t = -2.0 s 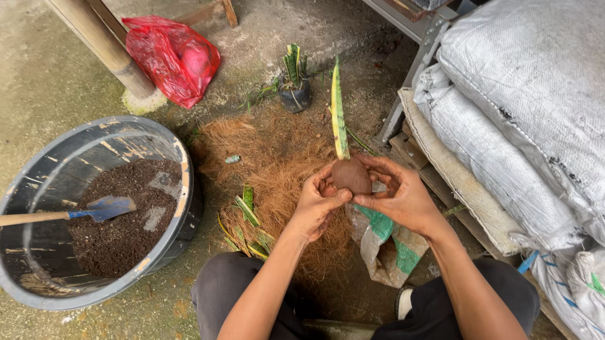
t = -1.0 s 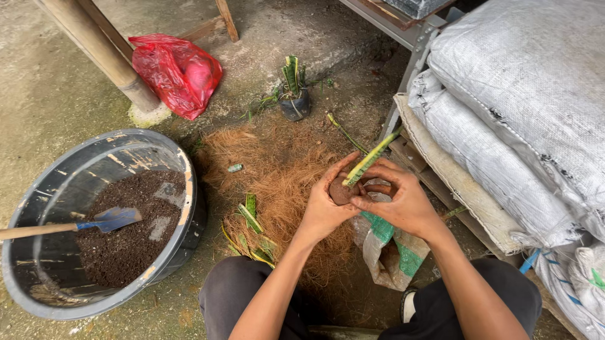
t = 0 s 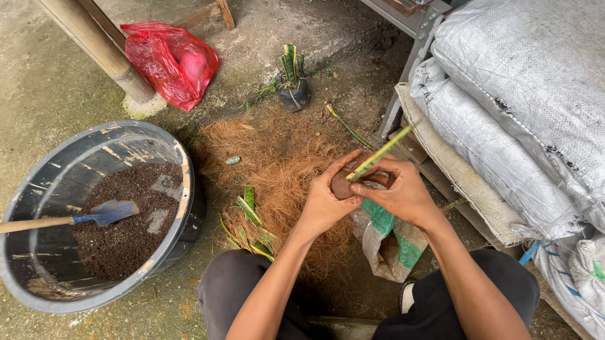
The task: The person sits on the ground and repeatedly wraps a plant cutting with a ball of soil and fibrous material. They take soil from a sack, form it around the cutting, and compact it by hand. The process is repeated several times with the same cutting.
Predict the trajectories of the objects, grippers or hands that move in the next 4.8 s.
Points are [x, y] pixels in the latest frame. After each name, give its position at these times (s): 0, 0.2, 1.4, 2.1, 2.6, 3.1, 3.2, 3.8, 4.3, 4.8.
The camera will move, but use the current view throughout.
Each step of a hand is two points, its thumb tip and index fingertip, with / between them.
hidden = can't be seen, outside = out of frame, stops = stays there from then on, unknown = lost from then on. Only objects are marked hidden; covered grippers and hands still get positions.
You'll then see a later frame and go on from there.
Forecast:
snake plant cutting with soil ball: [346, 181] [348, 185] [327, 180] [370, 170] [330, 188] [345, 185] [346, 182] [327, 200] [365, 173] [347, 184]
left hand: [365, 196]/[360, 152] [364, 199]/[362, 153] [319, 154]/[340, 153] [312, 173]/[308, 148] [304, 166]/[324, 131] [319, 178]/[305, 141] [304, 168]/[305, 136] [290, 154]/[330, 146] [265, 164]/[272, 127] [299, 156]/[348, 136]
right hand: [355, 190]/[355, 174] [359, 197]/[359, 175] [385, 175]/[376, 155] [352, 163]/[352, 166] [345, 178]/[339, 143] [375, 157]/[338, 164] [381, 154]/[344, 170] [340, 179]/[322, 160] [406, 146]/[346, 149] [420, 146]/[405, 120]

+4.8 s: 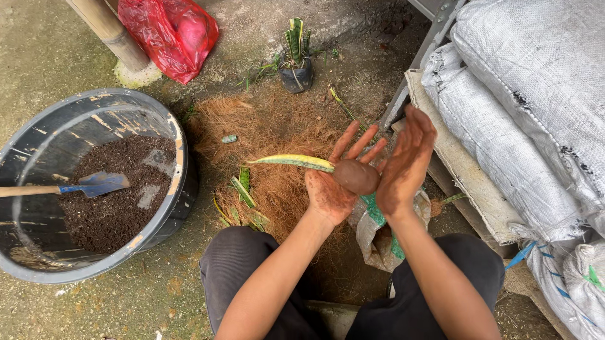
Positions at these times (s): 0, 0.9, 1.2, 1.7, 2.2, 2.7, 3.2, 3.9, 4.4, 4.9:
snake plant cutting with soil ball: [353, 175] [328, 152] [302, 153] [267, 177] [326, 205] [344, 204] [346, 205] [344, 204] [347, 206] [338, 211]
small white and green sack: [383, 222] [383, 222] [383, 222] [376, 225] [387, 197] [402, 190] [411, 191] [413, 190] [434, 190] [402, 207]
left hand: [304, 142]/[357, 123] [282, 138]/[311, 121] [299, 146]/[297, 117] [263, 165]/[279, 161] [330, 196]/[337, 194] [349, 200]/[352, 199] [351, 200]/[352, 198] [347, 198]/[349, 197] [352, 202]/[355, 201] [343, 199]/[354, 194]
right hand: [435, 138]/[420, 109] [319, 175]/[329, 139] [302, 167]/[303, 137] [387, 216]/[401, 219] [387, 214]/[375, 213] [390, 207]/[384, 198] [383, 222]/[387, 216] [390, 223]/[393, 223] [404, 209]/[406, 192] [401, 217]/[397, 207]

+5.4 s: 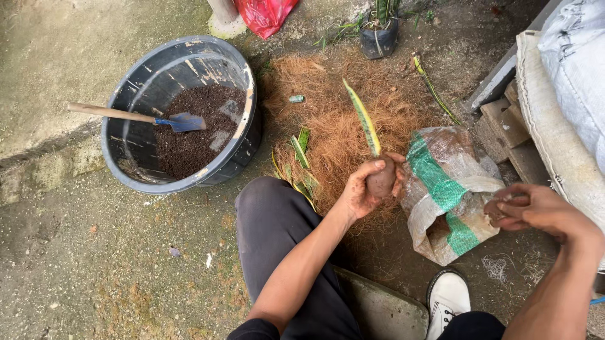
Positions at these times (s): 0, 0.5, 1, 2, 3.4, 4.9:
snake plant cutting with soil ball: [380, 174] [378, 124] [381, 126] [395, 137] [393, 139] [386, 156]
lump of brown clay soil: [497, 210] [467, 140] [453, 127] hidden hidden [481, 131]
left hand: [383, 164]/[401, 162] [375, 101]/[398, 104] [402, 132]/[390, 107] [386, 131]/[387, 119] [395, 134]/[400, 128] [362, 132]/[421, 125]
right hand: [495, 203]/[492, 195] [487, 142]/[477, 124] [462, 133]/[460, 114] [431, 136]/[435, 114] [402, 158]/[400, 145] [520, 131]/[482, 125]

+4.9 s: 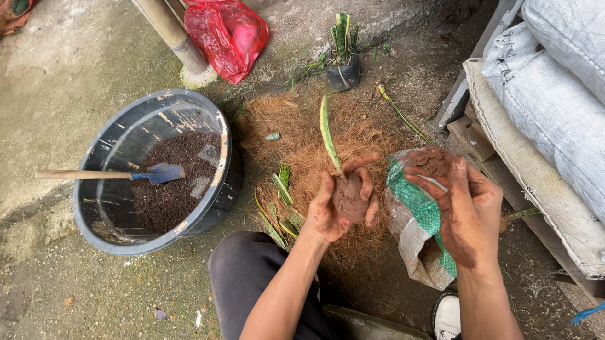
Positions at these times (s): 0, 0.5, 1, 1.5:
snake plant cutting with soil ball: [348, 193] [347, 184] [349, 193] [372, 195]
left hand: [322, 174]/[376, 160] [310, 170]/[359, 140] [345, 173]/[368, 141] [343, 197]/[320, 152]
right hand: [458, 161]/[428, 156] [370, 202]/[385, 168] [383, 195]/[383, 163] [401, 172]/[372, 178]

